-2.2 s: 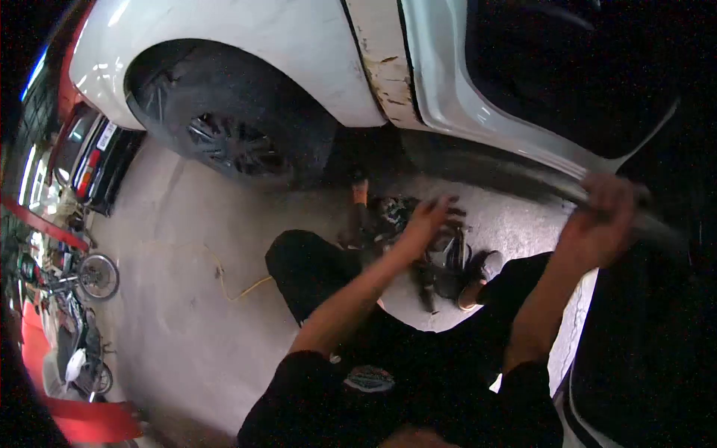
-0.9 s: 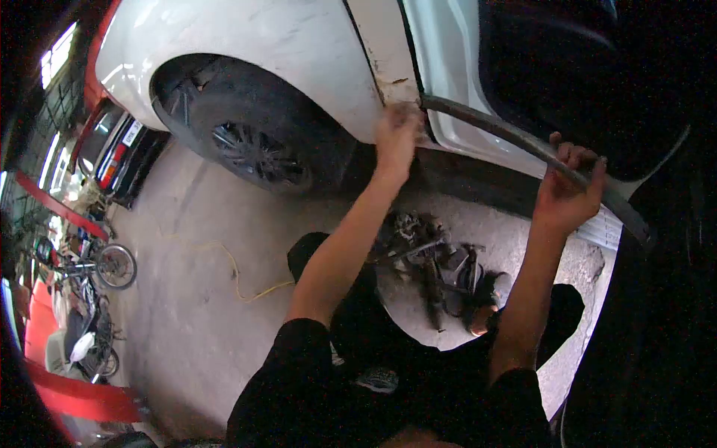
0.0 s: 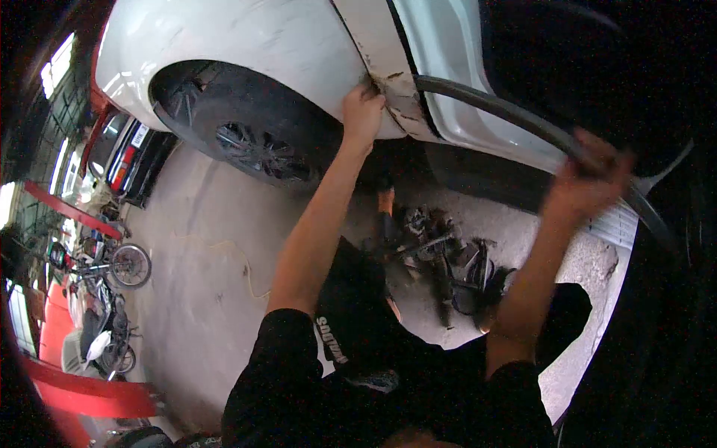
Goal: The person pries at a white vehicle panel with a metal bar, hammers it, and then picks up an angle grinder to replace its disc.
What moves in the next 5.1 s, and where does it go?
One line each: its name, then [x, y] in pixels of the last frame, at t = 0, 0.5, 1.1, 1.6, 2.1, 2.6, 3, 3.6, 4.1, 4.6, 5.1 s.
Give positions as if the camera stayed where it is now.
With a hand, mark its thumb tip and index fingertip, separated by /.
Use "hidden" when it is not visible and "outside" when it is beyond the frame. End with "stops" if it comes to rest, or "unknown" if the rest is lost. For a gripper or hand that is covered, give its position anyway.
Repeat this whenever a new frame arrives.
long metal pry bar: [551, 133] [562, 134] [543, 133] [571, 154] [570, 141] [574, 143] [572, 148] [570, 151] [542, 141] stops
left hand: [382, 90]/[379, 80] [389, 91]/[382, 92] [394, 87]/[380, 91] [385, 78]/[380, 76] [376, 98]/[376, 86] [378, 103]/[378, 83] [382, 103]/[382, 82] [389, 114]/[388, 93] [384, 111]/[385, 95] [385, 110]/[385, 86] [385, 111]/[385, 89]
right hand: [636, 164]/[620, 162] [650, 168]/[631, 172] [621, 154]/[603, 162] [635, 170]/[620, 184] [647, 169]/[627, 180] [641, 165]/[626, 183] [635, 163]/[620, 182] [629, 171]/[618, 192] [613, 171]/[601, 188] [602, 164]/[586, 175] [602, 160]/[586, 174]

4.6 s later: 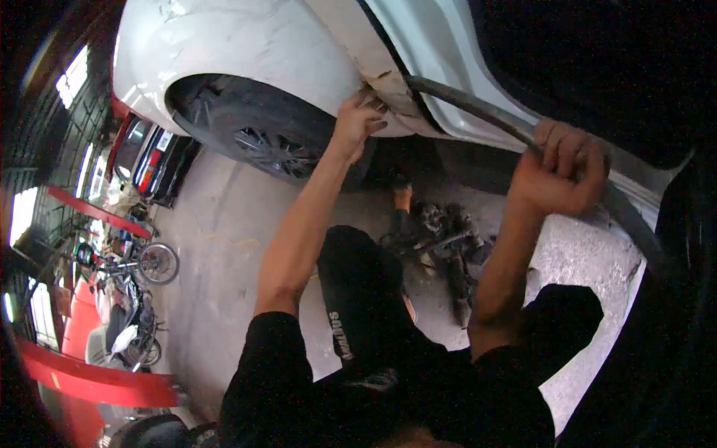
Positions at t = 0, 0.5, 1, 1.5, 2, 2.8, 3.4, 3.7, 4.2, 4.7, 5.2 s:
long metal pry bar: [527, 132] [519, 133] [530, 123] [529, 126] [548, 138] [511, 134] [548, 144] [540, 136] [555, 132] [552, 130] [531, 105]
left hand: [378, 109]/[378, 85] [378, 110]/[379, 88] [377, 111]/[377, 89] [379, 113]/[379, 90] [381, 112]/[380, 90] [381, 115]/[383, 95] [378, 116]/[379, 96] [380, 114]/[381, 96] [381, 114]/[382, 94] [379, 115]/[381, 99] [378, 115]/[381, 102]
right hand: [600, 151]/[583, 165] [597, 146]/[578, 165] [606, 140]/[589, 166] [612, 146]/[591, 170] [632, 158]/[612, 180] [586, 150]/[564, 177] [630, 181]/[612, 198] [618, 146]/[601, 170] [634, 134]/[619, 160] [636, 149]/[617, 167] [635, 134]/[620, 163]

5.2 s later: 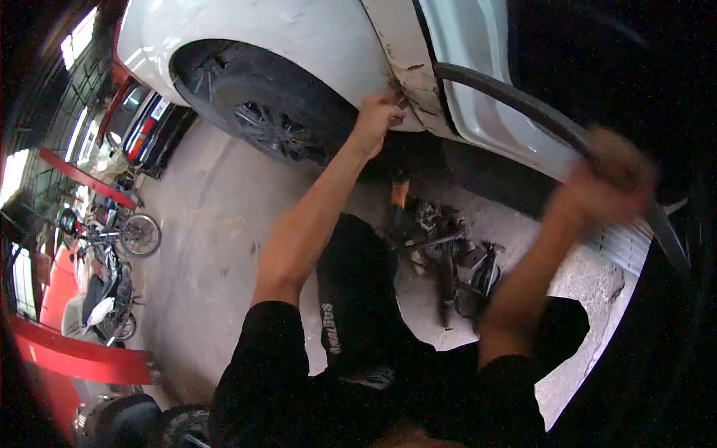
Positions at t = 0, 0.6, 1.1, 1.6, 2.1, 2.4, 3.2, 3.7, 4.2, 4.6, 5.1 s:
long metal pry bar: [566, 129] [549, 117] [556, 120] [534, 123] [544, 132] [548, 131] [541, 131] [529, 129] [561, 154] [562, 160] [567, 168]
left hand: [401, 107]/[404, 94] [401, 106]/[404, 91] [398, 93]/[402, 82] [398, 101]/[388, 69] [400, 114]/[388, 88] [400, 112]/[382, 84] [405, 116]/[395, 89] [405, 116]/[404, 93] [410, 113]/[409, 92] stops
right hand: [652, 175]/[635, 196] [629, 124]/[612, 148] [642, 144]/[620, 167] [623, 144]/[609, 162] [613, 159]/[601, 159] [612, 158]/[599, 152] [615, 153]/[598, 154] [603, 141]/[593, 162] [623, 176]/[607, 193] [611, 177]/[596, 185] [617, 186]/[603, 198]

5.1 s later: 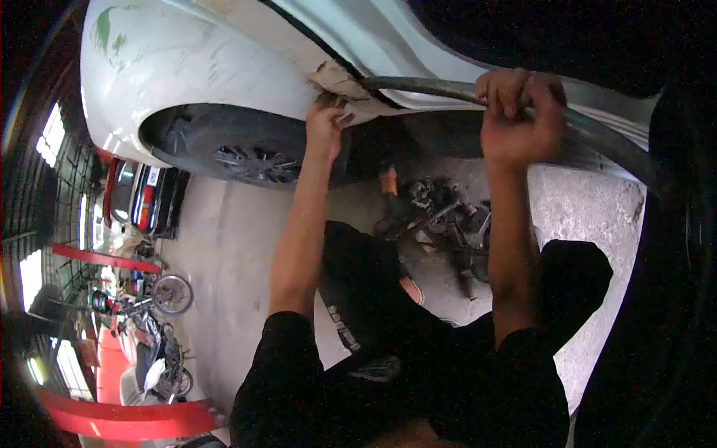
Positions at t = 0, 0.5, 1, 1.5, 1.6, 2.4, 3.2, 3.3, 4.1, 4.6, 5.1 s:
long metal pry bar: [475, 94] [478, 105] [461, 110] [478, 122] [452, 100] [474, 105] [461, 85] [476, 94] [480, 97] [453, 94] [486, 100]
right hand: [549, 86]/[538, 108] [547, 105]/[533, 126] [499, 128]/[489, 134] [542, 133]/[525, 148] [516, 120]/[494, 132] [552, 94]/[540, 118] [529, 70]/[521, 96] [556, 80]/[539, 102] [458, 70]/[447, 93] [534, 76]/[529, 105] [555, 84]/[547, 115]

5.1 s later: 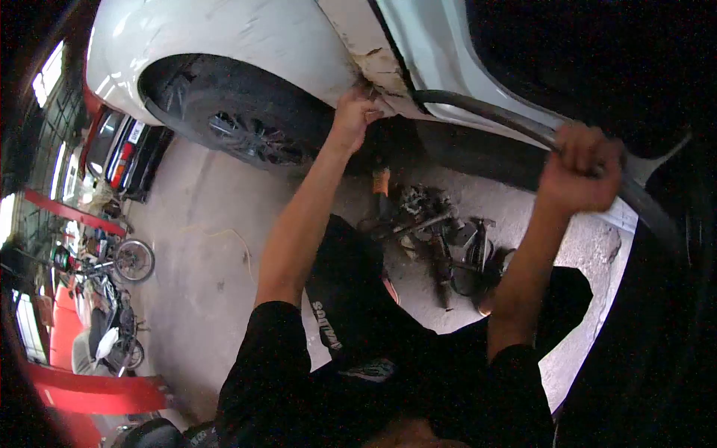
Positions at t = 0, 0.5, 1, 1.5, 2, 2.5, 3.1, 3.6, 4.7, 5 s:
long metal pry bar: [546, 136] [476, 110] [465, 113] [424, 116] [422, 122] [421, 124] [426, 123] [426, 126] [513, 109] [504, 104]
left hand: [377, 100]/[376, 76] [377, 106]/[371, 85] [388, 119]/[371, 96] [372, 103]/[344, 77] [369, 100]/[337, 77] [384, 111]/[357, 92] [394, 117]/[375, 98] [400, 117]/[375, 99] [384, 108]/[382, 92] [382, 110]/[383, 94]
right hand: [603, 141]/[591, 163] [533, 105]/[525, 119] [508, 111]/[489, 112] [431, 97]/[427, 106] [432, 106]/[422, 113] [431, 109]/[423, 119] [439, 108]/[428, 119] [442, 117]/[430, 123] [582, 110]/[577, 131] [564, 90]/[564, 118]

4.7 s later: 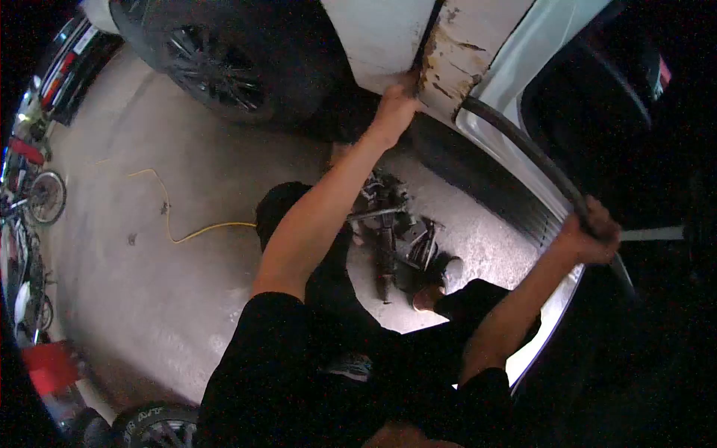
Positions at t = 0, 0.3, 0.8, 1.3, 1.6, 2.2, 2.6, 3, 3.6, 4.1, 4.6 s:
long metal pry bar: [560, 180] [565, 181] [561, 187] [552, 180] [547, 178] [549, 182] [595, 174] [614, 173] [616, 174] [629, 201] [643, 203]
left hand: [422, 100]/[423, 79] [421, 102]/[425, 83] [418, 98]/[417, 62] [470, 26]/outside [471, 17]/outside [428, 68]/[408, 20] [435, 63]/[423, 14] [440, 42]/[438, 4] [448, 46]/[450, 19] [447, 45]/[449, 17] [451, 49]/[451, 19]
right hand: [616, 224]/[604, 235] [622, 215]/[608, 229] [625, 241]/[611, 246] [610, 224]/[597, 230] [606, 226]/[592, 232] [606, 226]/[591, 233] [654, 251]/[640, 246] [665, 244]/[649, 248] [662, 252]/[647, 258] [659, 243]/[646, 247] [671, 250]/[661, 251]

